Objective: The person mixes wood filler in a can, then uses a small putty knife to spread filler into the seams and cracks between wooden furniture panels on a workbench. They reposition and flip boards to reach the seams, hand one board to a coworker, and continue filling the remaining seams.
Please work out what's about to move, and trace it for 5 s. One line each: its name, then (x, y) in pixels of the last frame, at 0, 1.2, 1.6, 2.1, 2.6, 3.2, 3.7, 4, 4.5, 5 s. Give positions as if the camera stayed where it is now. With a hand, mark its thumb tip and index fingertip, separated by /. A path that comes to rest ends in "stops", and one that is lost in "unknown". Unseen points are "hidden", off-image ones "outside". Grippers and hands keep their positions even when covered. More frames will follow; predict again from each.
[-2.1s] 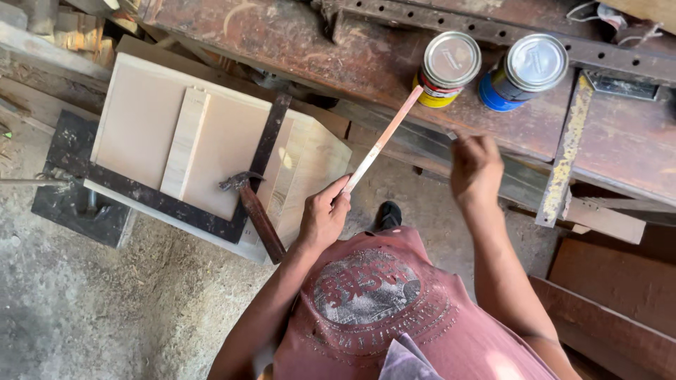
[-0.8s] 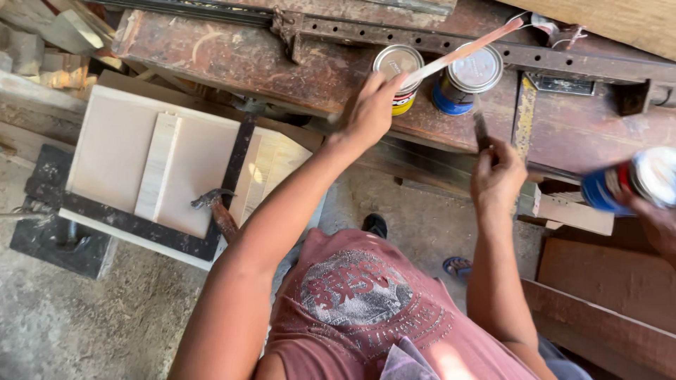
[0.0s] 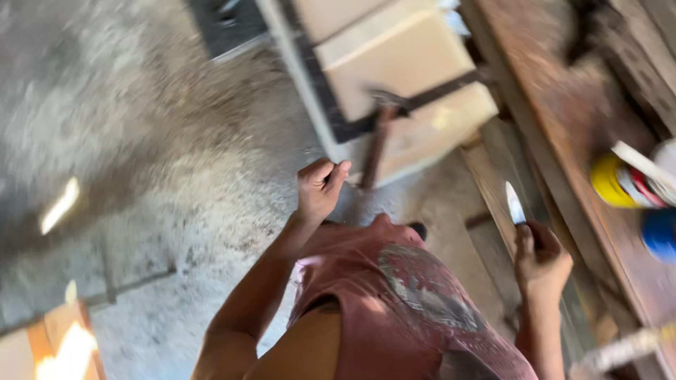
small putty knife with dark handle: (519, 214) (115, 183) (22, 206) outside outside outside outside outside outside outside
left hand: (350, 165)/(340, 170) (98, 268)/(92, 269) (20, 283)/(14, 285) outside outside outside outside outside outside outside
right hand: (525, 228)/(524, 224) (118, 177)/(117, 173) (28, 196)/(24, 199) outside outside outside outside outside outside outside

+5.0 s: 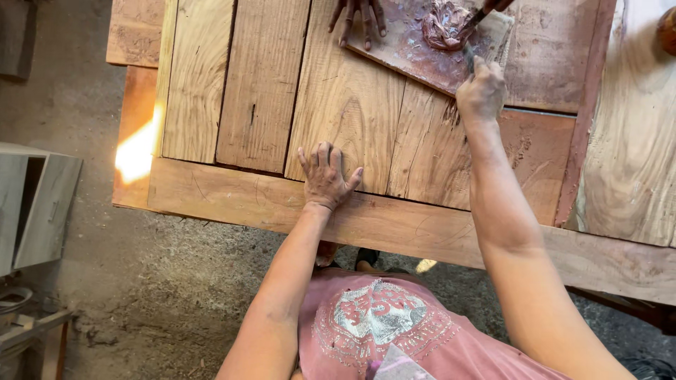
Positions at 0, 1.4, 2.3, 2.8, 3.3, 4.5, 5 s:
small putty knife with dark handle: (470, 60) (463, 112) (451, 55) (465, 53) (482, 60) (499, 57) (479, 75)
left hand: (360, 169)/(337, 151) (374, 165)/(347, 142) (363, 165)/(338, 145) stops
right hand: (473, 63)/(476, 49) (474, 120)/(473, 109) (464, 64)/(450, 38) (476, 63)/(477, 58) (490, 53)/(483, 39) (494, 67)/(491, 63) (496, 71)/(490, 66)

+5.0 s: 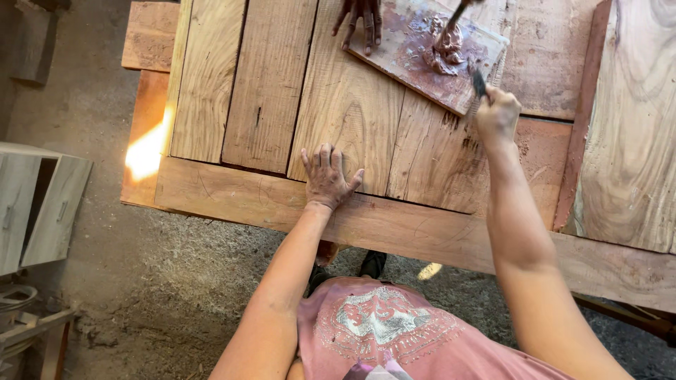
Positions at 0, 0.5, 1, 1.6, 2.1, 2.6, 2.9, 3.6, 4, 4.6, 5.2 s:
small putty knife with dark handle: (478, 82) (504, 79) (467, 106) (466, 89) (453, 81) (432, 90) (439, 84) (435, 92) (442, 88) (454, 82) (455, 75)
right hand: (495, 79)/(489, 74) (497, 75)/(491, 74) (484, 107)/(479, 96) (465, 87)/(467, 78) (460, 78)/(463, 67) (440, 90)/(436, 81) (452, 80)/(448, 68) (448, 78)/(445, 72) (461, 85)/(457, 82) (465, 93)/(459, 76) (457, 84)/(460, 76)

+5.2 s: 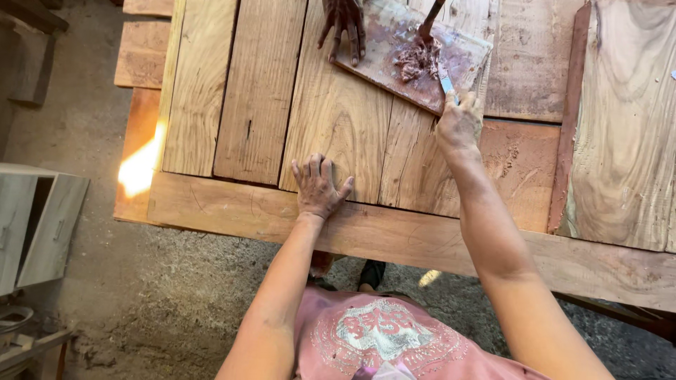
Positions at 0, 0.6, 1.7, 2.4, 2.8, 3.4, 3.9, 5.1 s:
small putty knife with dark handle: (447, 82) (450, 170) (485, 202) (542, 198) (541, 197) (544, 198) (545, 199) (572, 189)
left hand: (355, 177)/(330, 158) (361, 171)/(331, 144) (334, 235)/(317, 204) (416, 219)/(407, 219) (420, 219)/(410, 221) (385, 191)/(352, 172) (383, 194)/(355, 173) (377, 187)/(348, 173)
right hand: (450, 91)/(452, 83) (450, 178)/(452, 170) (489, 207)/(489, 203) (547, 203)/(556, 201) (546, 204)/(554, 201) (547, 204)/(556, 200) (550, 205)/(560, 202) (573, 201)/(574, 202)

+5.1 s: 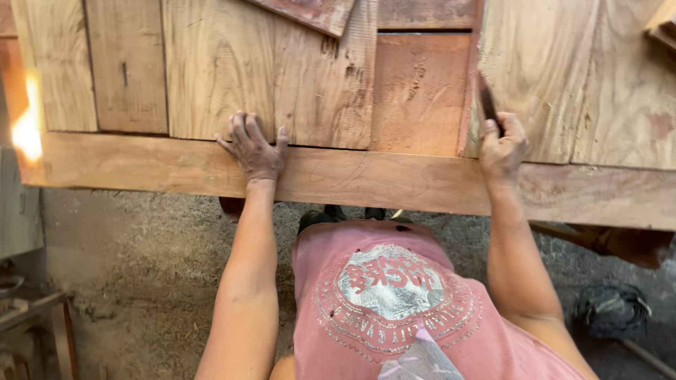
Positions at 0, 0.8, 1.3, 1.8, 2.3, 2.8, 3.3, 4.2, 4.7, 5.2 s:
small putty knife with dark handle: (488, 103) outside outside (393, 68) (364, 96) (352, 96) (362, 78) (391, 21) (434, 10) (450, 17)
wooden board with dark cracks and holes: (325, 69) (325, 69) (325, 69) (325, 69) (314, 81) (319, 63) (320, 33) outside outside outside
left hand: (285, 124)/(253, 111) (291, 127)/(254, 110) (290, 127)/(256, 111) (285, 124)/(258, 111) (304, 135)/(272, 125) (286, 122)/(271, 127) (277, 118)/(268, 123) (293, 44)/(266, 32) (338, 3)/outside (365, 18)/(335, 7)
right hand: (489, 117)/(490, 117) outside outside (378, 86)/(390, 91) (345, 123)/(369, 113) (341, 120)/(366, 100) (353, 108)/(370, 97) (376, 33)/(381, 48) (404, 37)/(408, 30) (417, 42)/(419, 45)

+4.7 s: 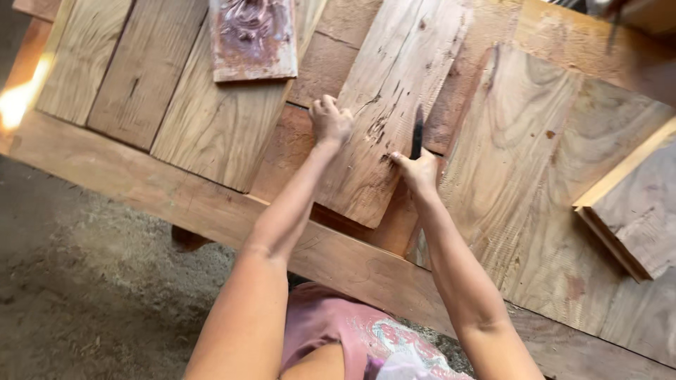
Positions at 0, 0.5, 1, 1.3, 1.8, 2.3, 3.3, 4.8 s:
small putty knife with dark handle: (417, 134) (427, 145) (387, 203) (395, 249) (421, 319) (441, 301) (384, 269) (313, 238)
wooden board with dark cracks and holes: (393, 100) (388, 106) (341, 141) (293, 210) (275, 274) (337, 289) (142, 258) (211, 229)
left hand: (343, 100)/(329, 90) (360, 121)/(341, 102) (314, 167)/(303, 110) (242, 239)/(250, 189) (205, 263)/(220, 249) (266, 264)/(276, 245) (131, 274)/(117, 279) (256, 247)/(260, 242)
right hand: (387, 146)/(393, 140) (396, 154)/(398, 156) (367, 220)/(366, 220) (375, 263)/(377, 253) (402, 328)/(405, 321) (430, 326)/(421, 317) (390, 289)/(385, 289) (329, 260)/(317, 242)

